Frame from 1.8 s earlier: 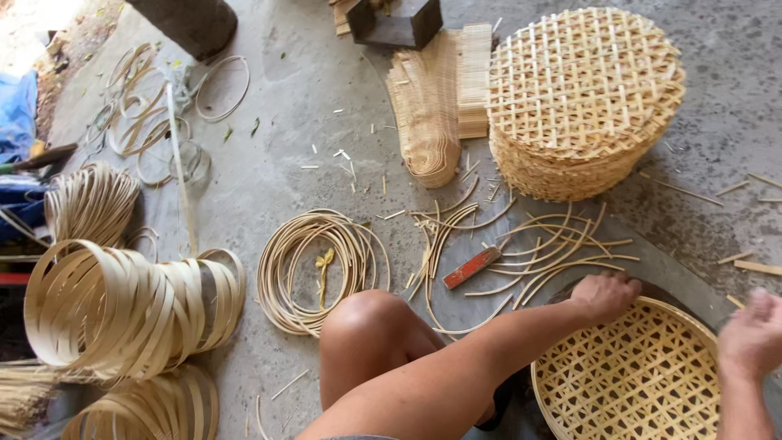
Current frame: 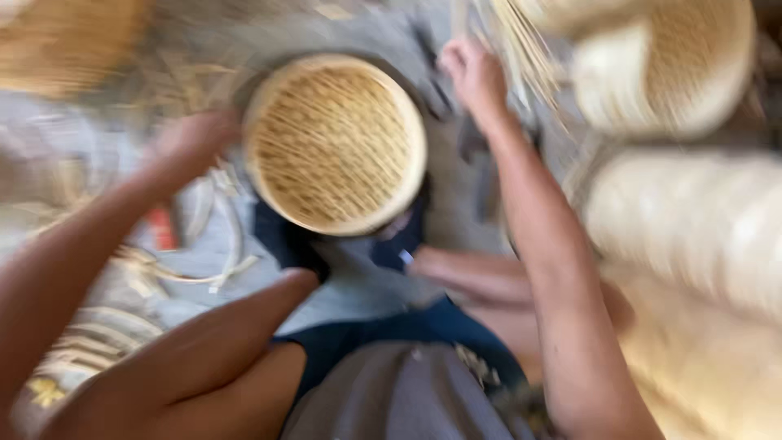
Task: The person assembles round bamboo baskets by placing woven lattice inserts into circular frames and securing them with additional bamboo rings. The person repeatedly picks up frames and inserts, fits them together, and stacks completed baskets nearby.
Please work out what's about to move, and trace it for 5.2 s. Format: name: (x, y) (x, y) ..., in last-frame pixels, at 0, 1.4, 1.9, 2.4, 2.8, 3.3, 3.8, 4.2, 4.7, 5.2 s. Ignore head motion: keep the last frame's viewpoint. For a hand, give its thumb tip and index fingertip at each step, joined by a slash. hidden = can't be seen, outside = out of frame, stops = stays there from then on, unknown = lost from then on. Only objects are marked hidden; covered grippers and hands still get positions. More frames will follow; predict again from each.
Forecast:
round bamboo basket with dense woven base: (335, 144) (335, 144) (335, 144) (335, 144) (335, 144) (335, 144) (335, 144) (335, 144) (335, 144) (307, 172)
hammer with wooden handle: (486, 165) hidden hidden (429, 131) (491, 141) (431, 162) (463, 178) (468, 172) (463, 163) (451, 160)
wooden block with a red face: (162, 225) hidden hidden (409, 130) (415, 137) (395, 152) (366, 183) (359, 155) (178, 207) (198, 211)
right hand: (448, 66)/(453, 65) (362, 100)/(369, 99) (401, 105)/(415, 108) (435, 136)/(446, 135) (456, 149)/(470, 146) (435, 165)/(453, 157) (451, 184)/(466, 163) (461, 179)/(468, 154) (467, 181)/(476, 142) (372, 180)/(366, 174)

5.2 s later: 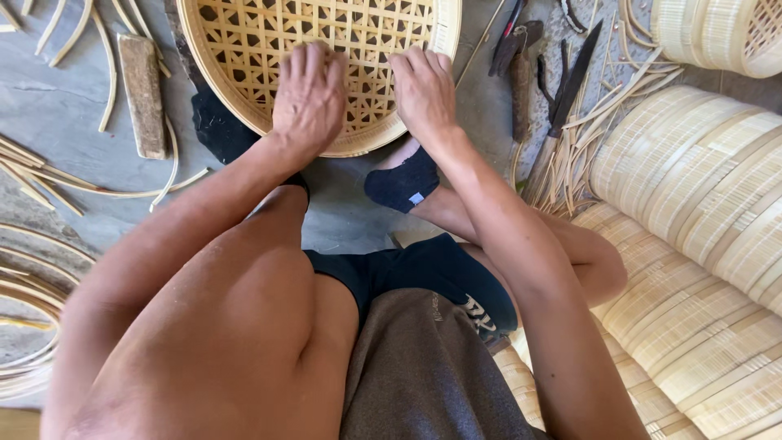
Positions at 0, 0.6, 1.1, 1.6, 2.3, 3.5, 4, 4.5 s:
hammer with wooden handle: (520, 81) (520, 81) (528, 61) (542, 72) (483, 109) (319, 128) (364, 0) outside
wooden block with a red face: (143, 97) (143, 97) (143, 97) (252, 45) (429, 91) (236, 82) hidden hidden
left hand: (337, 87)/(333, 52) (319, 78)/(327, 49) (160, 81)/(128, 49) (297, 70)/(291, 46) (434, 100)/(437, 80) (239, 102)/(245, 65) unknown
right hand: (400, 70)/(393, 58) (406, 62)/(402, 56) (522, 74)/(542, 46) (519, 85)/(532, 58) (470, 105)/(477, 81) (325, 147)/(320, 106) outside (508, 12)/outside

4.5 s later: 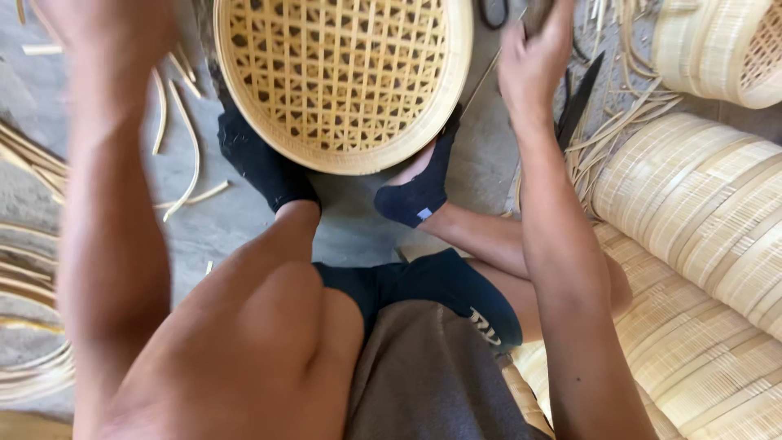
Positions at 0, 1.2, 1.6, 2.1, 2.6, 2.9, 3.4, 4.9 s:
round bamboo basket with dense woven base: (342, 55) (451, 84) (428, 100) (449, 112) (446, 144) (456, 154) (655, 209) hidden
hammer with wooden handle: (538, 15) (577, 123) stops
left hand: (200, 9)/outside (288, 76)/(300, 48) (290, 133)/(283, 73) (291, 141)/(274, 70) (319, 168)/(286, 78) (266, 116)/(287, 78) (466, 269)/(511, 243) unknown
right hand: (514, 25)/outside (594, 144)/(572, 92) (543, 151)/(544, 100) (569, 152)/(572, 108) (575, 176)/(575, 122) (591, 205)/(601, 139) (519, 289)/(576, 270) outside

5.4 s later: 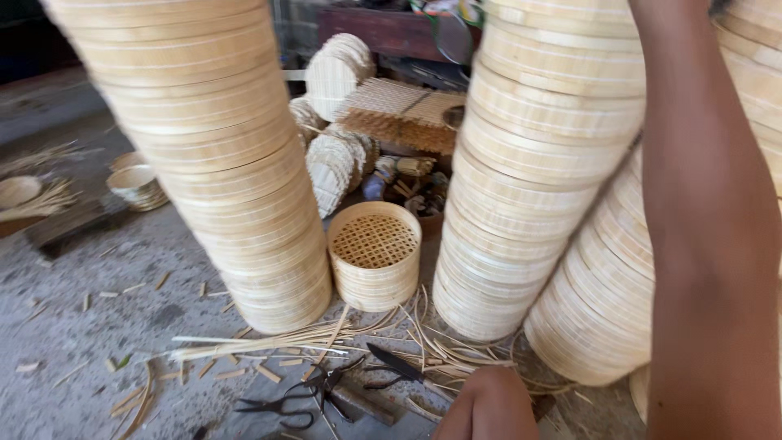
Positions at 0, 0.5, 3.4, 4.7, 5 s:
circular bamboo frame: hidden (273, 309) outside (357, 439) outside

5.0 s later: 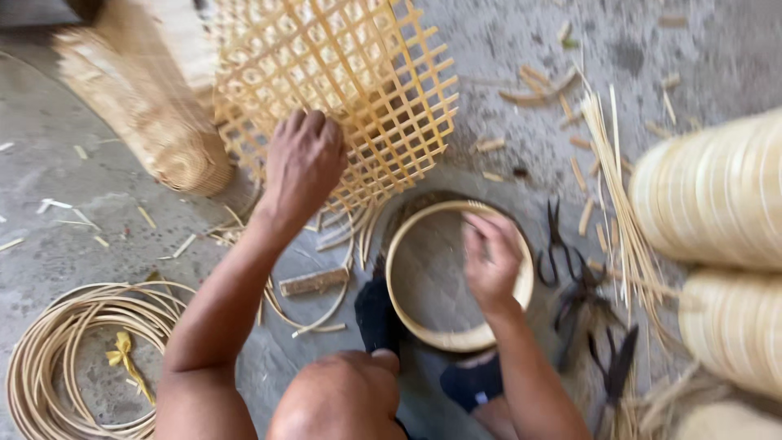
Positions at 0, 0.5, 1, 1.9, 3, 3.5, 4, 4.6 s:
circular bamboo frame: (458, 276) (458, 276) (458, 276) (458, 276) (453, 224) (442, 235) stops
round open-weave lattice insert: (332, 92) (442, 191) (446, 221) (439, 229) (445, 230) (445, 234) (449, 232) (444, 227)
left hand: (337, 137)/(327, 134) (417, 210)/(422, 194) (376, 212)/(378, 208) (381, 217)/(384, 214) (390, 189)/(396, 186) (406, 198)/(410, 202) (358, 203)/(366, 200) (357, 203)/(363, 200)
right hand: (472, 226)/(474, 213) (440, 228)/(458, 217) (445, 234)/(461, 231) (445, 238)/(453, 237) (498, 253)/(497, 241) (500, 257)/(498, 244) (395, 225)/(393, 221) (399, 217)/(399, 215)

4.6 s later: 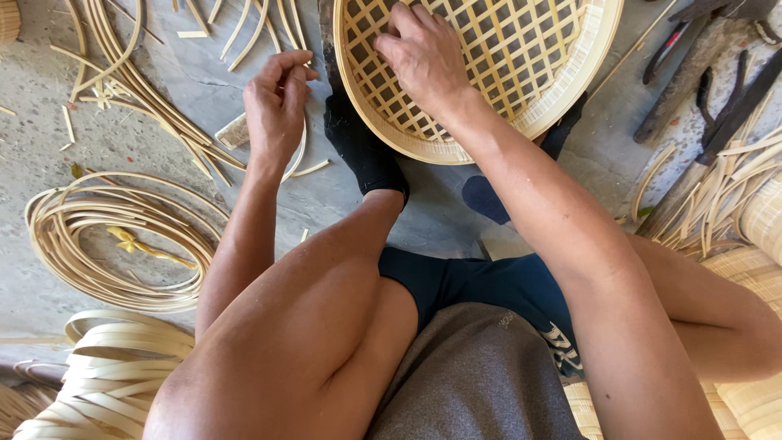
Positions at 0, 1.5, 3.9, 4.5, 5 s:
circular bamboo frame: (477, 37) (451, 51) (474, 13) (471, 20) (475, 14)
round open-weave lattice insert: (467, 39) (449, 54) (463, 17) (471, 21) (475, 17)
left hand: (298, 68)/(307, 54) (412, 129)/(406, 133) outside outside outside
right hand: (384, 49)/(382, 47) (471, 143)/(460, 138) (481, 101)/(466, 79) (486, 97)/(474, 75) (487, 95)/(475, 73)

